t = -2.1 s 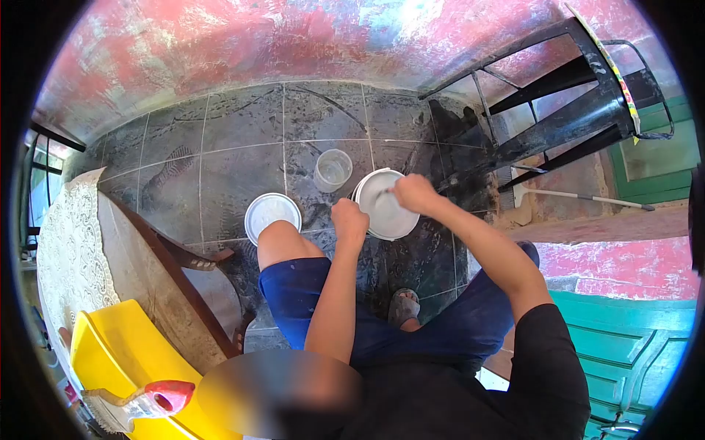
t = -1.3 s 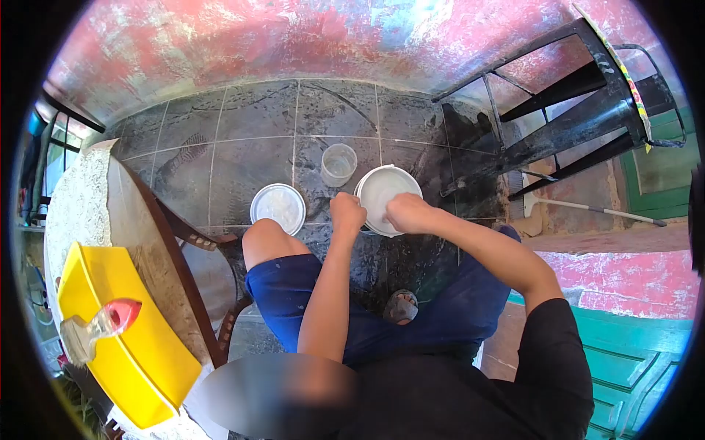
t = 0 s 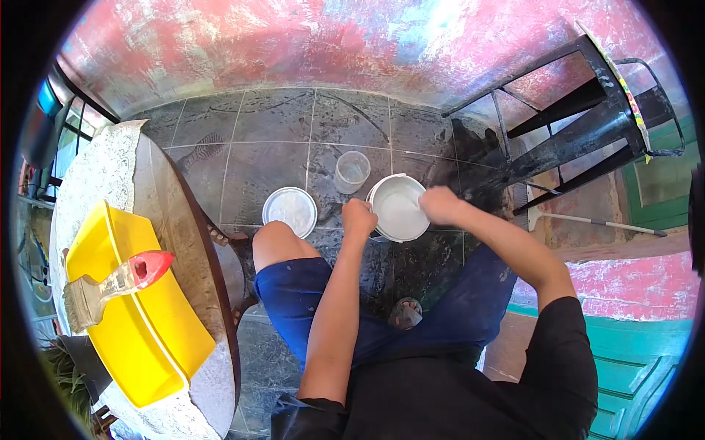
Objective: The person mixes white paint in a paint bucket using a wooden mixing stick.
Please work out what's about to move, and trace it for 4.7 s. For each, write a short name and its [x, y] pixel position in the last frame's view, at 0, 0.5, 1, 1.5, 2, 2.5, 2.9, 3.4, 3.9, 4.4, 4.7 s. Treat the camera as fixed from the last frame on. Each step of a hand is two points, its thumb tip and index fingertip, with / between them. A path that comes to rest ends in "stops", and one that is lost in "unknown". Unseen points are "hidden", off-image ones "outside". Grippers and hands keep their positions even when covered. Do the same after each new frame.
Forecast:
wooden mixing stick: [414, 202] [417, 205] [415, 200] [412, 218] [411, 201] [413, 204] [415, 214] [416, 209] [413, 202] stops

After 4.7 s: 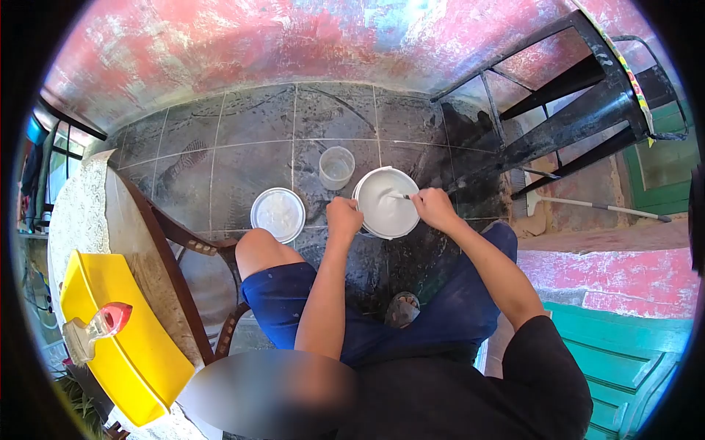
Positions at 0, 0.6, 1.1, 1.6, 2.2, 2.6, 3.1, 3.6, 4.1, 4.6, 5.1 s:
wooden mixing stick: [401, 197] [378, 203] [374, 205] [381, 221] [373, 193] [384, 222] [384, 223] [388, 224] stops
right hand: [409, 201]/[419, 209] [394, 205]/[400, 207] [393, 208]/[392, 205] [397, 216]/[399, 214] [395, 196]/[397, 195] [398, 220]/[400, 219] [398, 222]/[400, 220] [400, 224]/[403, 223] [401, 223]/[404, 222] [401, 229]/[402, 228] [400, 228]/[401, 227]

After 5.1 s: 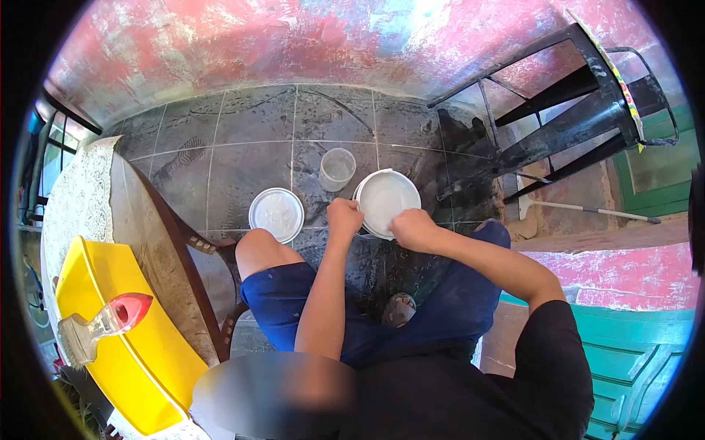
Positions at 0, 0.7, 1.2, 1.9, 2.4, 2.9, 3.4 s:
wooden mixing stick: [389, 228] [385, 187] [375, 190] [407, 211] [407, 199] [406, 199] [406, 216]
right hand: [401, 228]/[402, 227] [400, 191]/[401, 189] [393, 192]/[394, 190] [419, 218]/[421, 216] [418, 207]/[420, 204] [417, 207]/[419, 205] [413, 211]/[422, 213]

